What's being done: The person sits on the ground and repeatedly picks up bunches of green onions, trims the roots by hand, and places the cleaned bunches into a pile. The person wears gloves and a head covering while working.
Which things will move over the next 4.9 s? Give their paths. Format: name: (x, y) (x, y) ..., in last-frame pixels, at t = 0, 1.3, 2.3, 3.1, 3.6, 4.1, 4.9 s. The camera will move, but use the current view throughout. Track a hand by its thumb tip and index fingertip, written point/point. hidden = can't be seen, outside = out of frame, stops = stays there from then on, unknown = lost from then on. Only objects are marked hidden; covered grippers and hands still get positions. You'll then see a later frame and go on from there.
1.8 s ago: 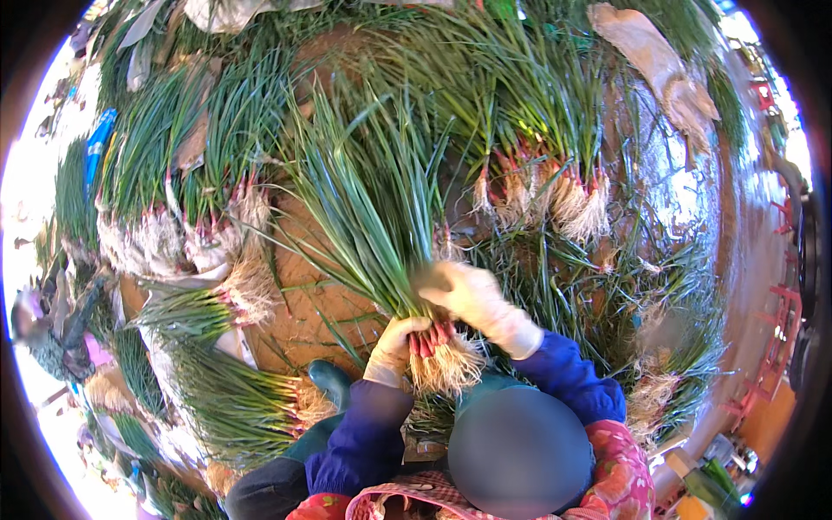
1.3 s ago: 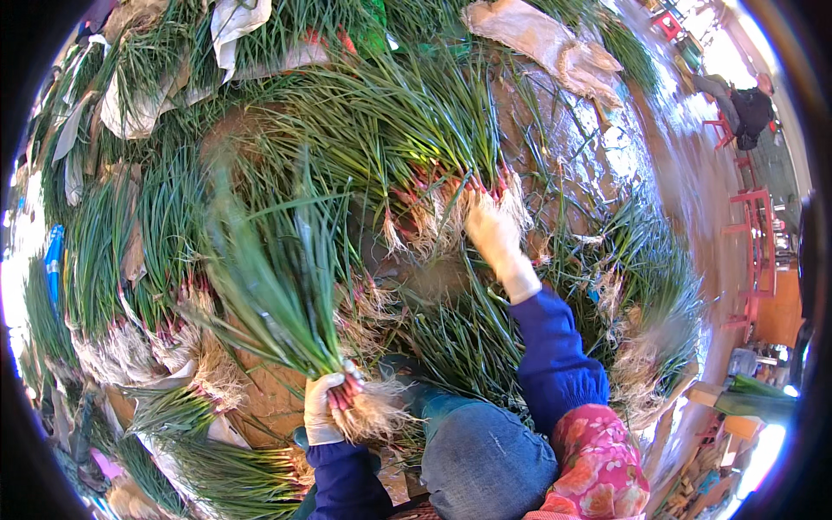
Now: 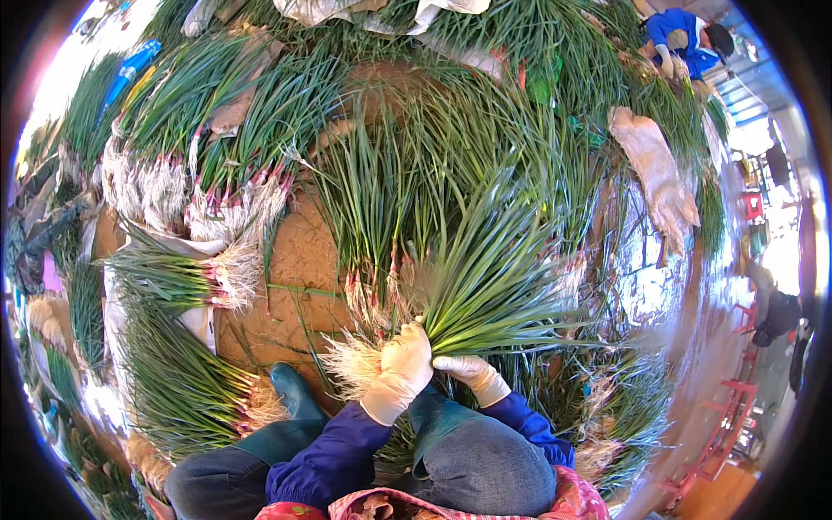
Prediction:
bunch of green onions: (462, 309) (126, 338) (206, 428) hidden hidden hidden hidden
bunch of green onions: hidden hidden hidden hidden (440, 214) (398, 237) (380, 254)
left hand: (425, 355)/(413, 332) (134, 339)/(144, 312) (230, 438)/(223, 436) (219, 462)/(226, 439) (413, 279)/(410, 272) (427, 286)/(432, 280) (396, 295)/(393, 284)
right hand: (436, 363)/(424, 338) (630, 394)/(604, 323) (592, 422)/(590, 421) (533, 327)/(530, 322) (437, 270)/(440, 271) (469, 273)/(473, 269) (450, 278)/(458, 279)

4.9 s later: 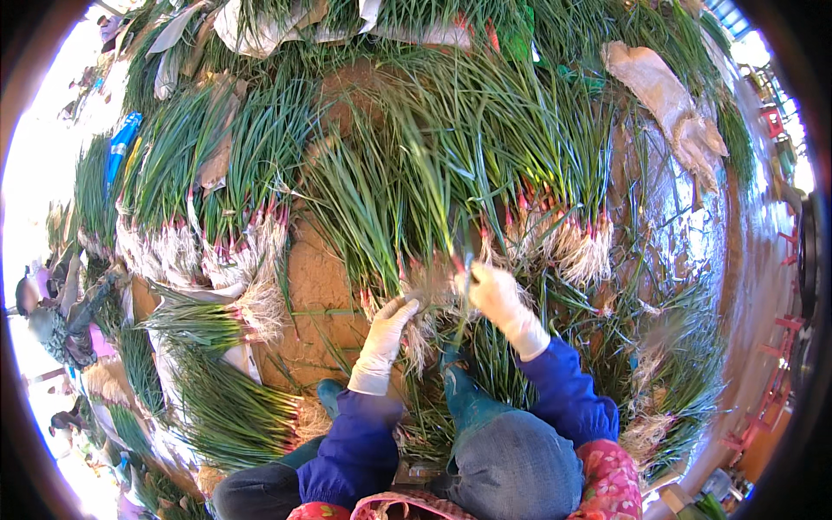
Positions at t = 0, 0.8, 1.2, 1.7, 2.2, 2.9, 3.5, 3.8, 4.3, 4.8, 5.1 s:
bunch of green onions: (383, 266) (329, 272) (371, 253) (410, 268) (411, 285) (347, 255) (411, 254) (386, 243) (414, 260) (395, 243) (418, 255)
left hand: (406, 304)/(403, 293) (360, 316)/(370, 321) (400, 292)/(420, 287) (426, 298)/(444, 298) (425, 328)/(439, 325) (390, 287)/(402, 281) (433, 295)/(437, 310) (413, 292)/(425, 291) (438, 308)/(446, 317) (429, 289)/(438, 285) (457, 307)/(463, 307)
right hand: (459, 276)/(470, 274) (487, 277)/(500, 278) (482, 223)/(489, 219) (458, 279)/(452, 284) (466, 273)/(461, 285) (473, 241)/(484, 241) (463, 258)/(460, 264) (477, 262)/(486, 258) (457, 272)/(458, 273) (508, 234)/(518, 224) (474, 314)/(473, 312)

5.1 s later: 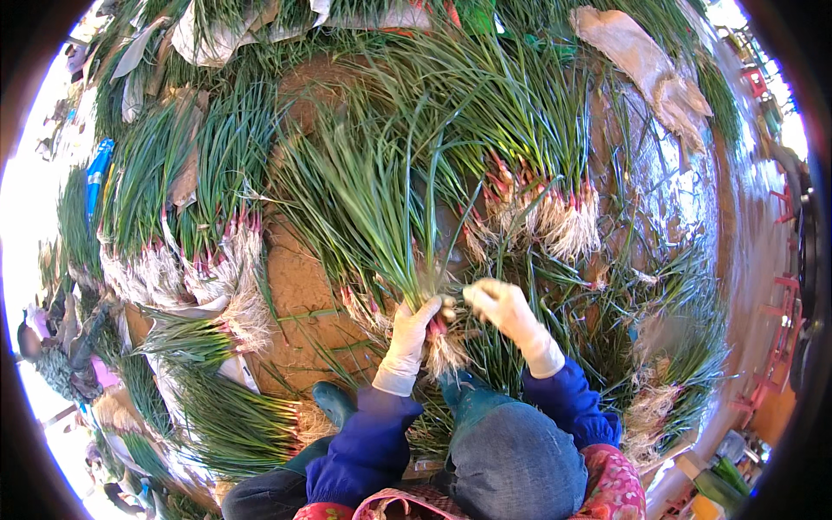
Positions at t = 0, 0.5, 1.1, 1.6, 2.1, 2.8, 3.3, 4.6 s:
bunch of green onions: (393, 247) (403, 261) (377, 228) (437, 249) (416, 243) (425, 250) (310, 247) (420, 245)
left hand: (439, 296)/(446, 295) (437, 321)/(439, 319) (425, 289)/(429, 280) (462, 295)/(468, 292) (463, 301)/(462, 291) (467, 299)/(464, 293) (374, 306)/(368, 298) (470, 312)/(466, 305)
right hand: (457, 303)/(456, 300) (430, 287)/(441, 289) (556, 206)/(562, 204) (471, 283)/(467, 286) (564, 220)/(571, 220) (476, 273)/(472, 280) (545, 178)/(547, 180) (490, 304)/(488, 313)

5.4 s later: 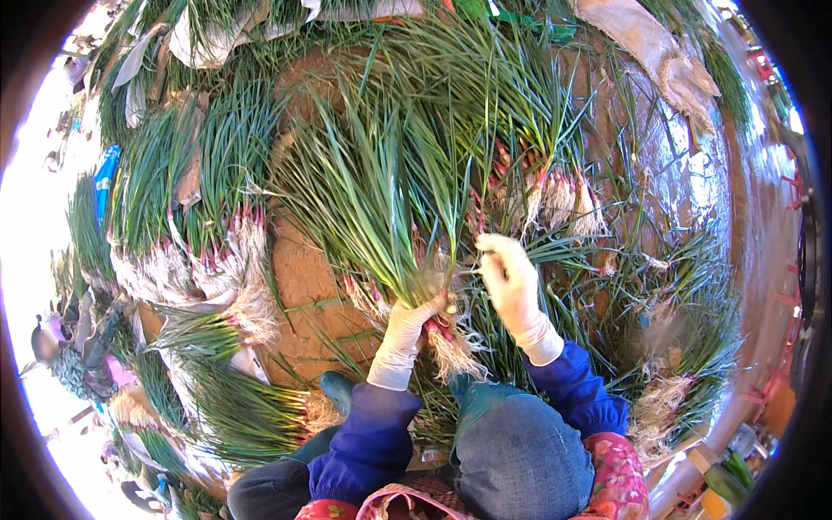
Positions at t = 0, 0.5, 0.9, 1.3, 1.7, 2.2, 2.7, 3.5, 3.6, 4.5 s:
bunch of green onions: (397, 247) (397, 265) (399, 261) (450, 220) (401, 243) (393, 244) (360, 243) (366, 236) (368, 226) (426, 231)
left hand: (442, 300)/(446, 294) (440, 315)/(447, 315) (429, 314)/(431, 317) (461, 300)/(455, 289) (436, 299)/(441, 301) (417, 297)/(426, 289) (370, 278)/(382, 288) (400, 289)/(403, 276) (415, 282)/(417, 267) (469, 299)/(473, 304)
right hand: (472, 268)/(465, 251) (442, 296)/(443, 302) (507, 255)/(501, 263) (485, 259)/(487, 277) (454, 324)/(453, 324) (481, 273)/(483, 276) (554, 315)/(553, 300) (550, 193)/(561, 200) (532, 180)/(546, 192) (470, 267)/(473, 277)

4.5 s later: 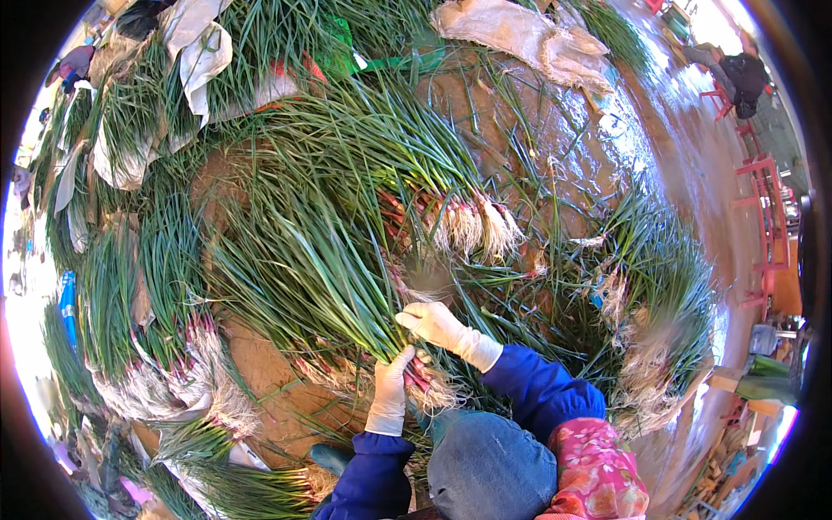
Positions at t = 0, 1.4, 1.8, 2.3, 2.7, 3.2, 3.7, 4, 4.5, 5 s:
bunch of green onions: (348, 299) (338, 289) (333, 308) (301, 313) (283, 301) (323, 307) (297, 322) (303, 323) (313, 321) (333, 318)
left hand: (407, 347)/(413, 350) (386, 333)/(391, 330) (398, 353)/(405, 360) (371, 367)/(367, 350) (351, 340)/(353, 331) (387, 342)/(394, 344) (360, 357)/(359, 351) (354, 359)/(352, 339) (370, 366)/(365, 353) (384, 347)/(396, 346)
right hand: (397, 319)/(405, 326) (415, 315)/(423, 308) (386, 331)/(395, 328) (406, 191)/(413, 190) (382, 195)/(389, 196) (374, 311)/(380, 307) (380, 252)/(370, 239) (435, 206)/(447, 199) (449, 204)/(456, 203) (405, 356)/(411, 348)

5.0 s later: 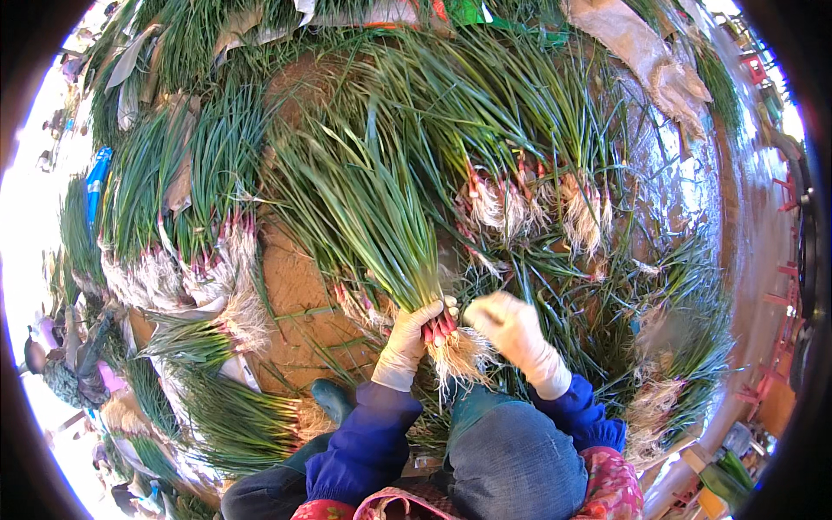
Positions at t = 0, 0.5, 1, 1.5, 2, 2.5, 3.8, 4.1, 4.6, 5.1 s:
bunch of green onions: (397, 253) (389, 263) (363, 258) (383, 242) (388, 256) (328, 252) (386, 264) (351, 260) (282, 274) (349, 245)
left hand: (442, 299)/(451, 302) (439, 318)/(447, 319) (406, 329)/(410, 313) (429, 293)/(436, 286) (428, 318)/(436, 307) (371, 322)/(371, 312) (419, 333)/(424, 319) (395, 321)/(393, 300) (332, 335)/(326, 316) (403, 310)/(401, 292)
right hand: (462, 315)/(469, 309) (450, 275)/(443, 291) (473, 198)/(485, 201) (452, 309)/(448, 282) (443, 265)/(429, 276) (467, 263)/(478, 255) (518, 189)/(526, 174) (514, 218)/(513, 212) (511, 199)/(513, 193) (533, 196)/(534, 198)

